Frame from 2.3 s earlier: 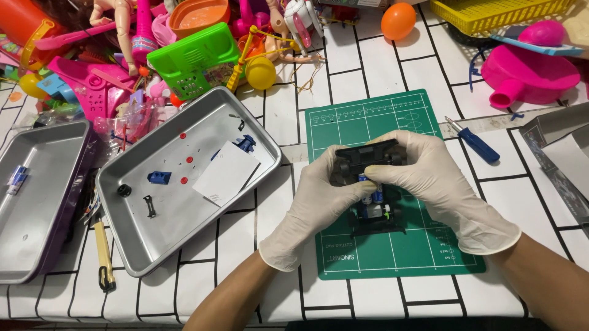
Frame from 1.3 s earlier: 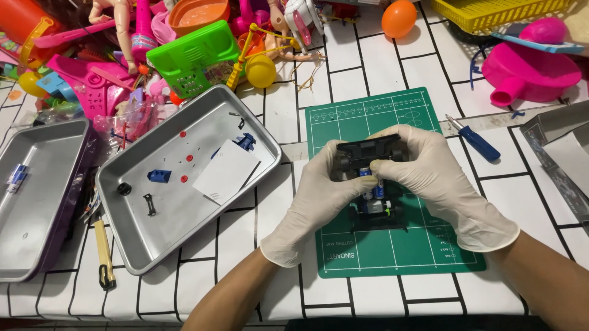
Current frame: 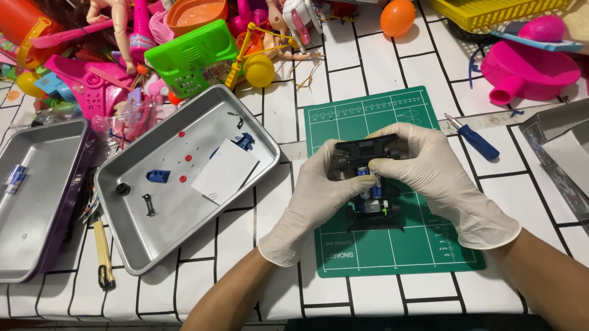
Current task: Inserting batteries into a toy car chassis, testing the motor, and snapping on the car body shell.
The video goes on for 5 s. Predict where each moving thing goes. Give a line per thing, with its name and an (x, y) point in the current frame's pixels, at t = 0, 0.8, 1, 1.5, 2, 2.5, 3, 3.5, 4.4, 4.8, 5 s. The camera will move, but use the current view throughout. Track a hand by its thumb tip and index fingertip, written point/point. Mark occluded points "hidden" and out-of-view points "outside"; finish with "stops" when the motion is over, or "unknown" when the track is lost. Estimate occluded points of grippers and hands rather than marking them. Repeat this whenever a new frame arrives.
black toy car chassis: (370, 184) (370, 184) (370, 184) (370, 184) (370, 184) (369, 184) (370, 184) (370, 184) (365, 181) (357, 174) (355, 173)
blue and white AA battery: (376, 185) (377, 186) (376, 186) (376, 186) (375, 185) (375, 185) (376, 185) (376, 185) (371, 180) (364, 171) (362, 170)
blue and white AA battery: (364, 183) (364, 184) (364, 184) (363, 184) (363, 182) (363, 183) (363, 183) (363, 183) (359, 180) (353, 170) (351, 170)
left hand: (374, 180)/(359, 155) (374, 182)/(360, 156) (376, 183)/(359, 156) (374, 182)/(359, 156) (373, 182)/(360, 154) (377, 186)/(362, 159) (374, 185)/(359, 158) (376, 186)/(362, 159) (371, 180)/(356, 152) (365, 169)/(349, 146) (365, 168)/(346, 146)
right hand: (361, 168)/(368, 141) (358, 168)/(365, 142) (361, 168)/(368, 141) (359, 169)/(366, 144) (361, 166)/(368, 141) (356, 166)/(364, 145) (356, 167)/(365, 145) (356, 168)/(365, 144) (361, 162)/(365, 134) (372, 162)/(366, 153) (371, 164)/(360, 150)

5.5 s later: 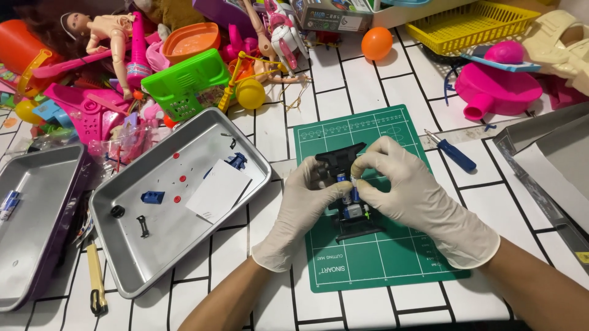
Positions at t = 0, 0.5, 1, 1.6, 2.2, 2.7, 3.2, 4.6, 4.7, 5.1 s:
black toy car chassis: (348, 193) (351, 185) (356, 183) (362, 187) (360, 189) (362, 199) (366, 191) (372, 192) (369, 189) (359, 187)
blue and white AA battery: (355, 190) (369, 173) (376, 178) (383, 183) hidden hidden hidden (229, 199) stops
blue and white AA battery: (344, 188) (343, 178) (351, 178) (356, 180) (351, 179) (239, 181) (228, 167) (227, 195) stops
blue car body shell: (234, 163) (234, 163) (234, 163) (234, 163) (234, 163) (234, 163) (208, 167) (204, 152) (201, 143) (331, 86)
left hand: (355, 187)/(338, 169) (356, 185)/(340, 153) (352, 192)/(346, 161) (352, 193)/(347, 164) (343, 194)/(337, 161) (328, 187)/(320, 175) (318, 185)/(310, 172) (335, 187)/(328, 166) (342, 188)/(336, 165) (339, 195)/(336, 167)
right hand: (360, 181)/(352, 173) (365, 158)/(366, 141) (350, 189)/(361, 181) (356, 195)/(361, 190) (352, 181)/(338, 176) (238, 166)/(225, 181) (228, 174)/(222, 181) (222, 148)/(217, 141) (222, 137)/(209, 127) (358, 96)/(354, 81)

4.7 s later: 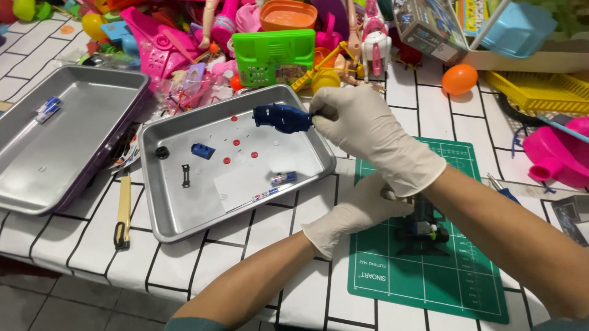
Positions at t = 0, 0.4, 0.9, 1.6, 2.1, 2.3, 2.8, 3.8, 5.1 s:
black toy car chassis: (423, 217) (420, 212) (415, 217) (410, 224) stops
blue car body shell: (283, 119) (453, 109) (465, 167) (440, 172) (445, 172) (454, 173) (466, 175) stops
black plastic battery clip: (186, 176) (186, 176) (186, 176) (186, 176) (182, 171) (205, 174) (437, 201) (418, 200) (417, 210)
left hand: (409, 208)/(404, 184) (412, 214)/(414, 186) (412, 215)/(399, 169) (301, 146)/(304, 130) (183, 175)/(186, 172) (198, 163)/(201, 163) (426, 201)/(427, 205) (395, 201)/(405, 188) (398, 227)/(416, 209)
right hand: (316, 120)/(308, 107) (493, 127)/(497, 112) (499, 176)/(497, 167) (457, 196)/(461, 183) (457, 197)/(462, 182) (473, 195)/(476, 181) (458, 211)/(458, 199) (435, 212)/(431, 203) (426, 213)/(419, 211)

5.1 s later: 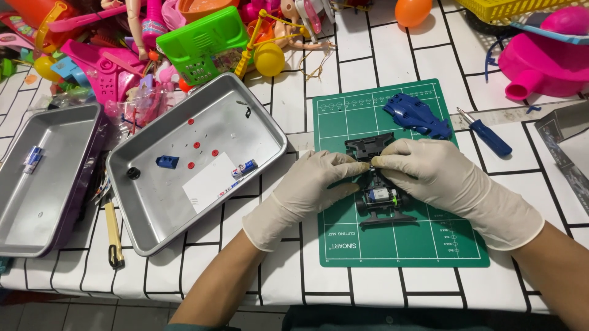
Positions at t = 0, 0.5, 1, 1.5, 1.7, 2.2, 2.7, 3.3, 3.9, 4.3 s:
black plastic battery clip: (371, 165) (374, 166) (374, 167) (374, 167) (375, 168) (375, 172) (375, 163) (379, 162) (381, 163) (386, 155)
left hand: (357, 187)/(371, 164) (359, 187)/(370, 168) (358, 187)/(372, 168) (358, 187)/(370, 171) (359, 187)/(371, 172) (363, 186)/(364, 175) (362, 180)/(368, 165) (373, 174)/(376, 161) (376, 175)/(374, 163) (374, 173)/(375, 156)
right hand: (382, 165)/(374, 166) (386, 171)/(378, 162) (388, 170)/(380, 164) (405, 162)/(383, 167) (400, 168)/(384, 169) (408, 175)/(388, 176) (416, 164)/(382, 154) (392, 171)/(385, 159) (391, 170)/(386, 160) (404, 158)/(393, 148)

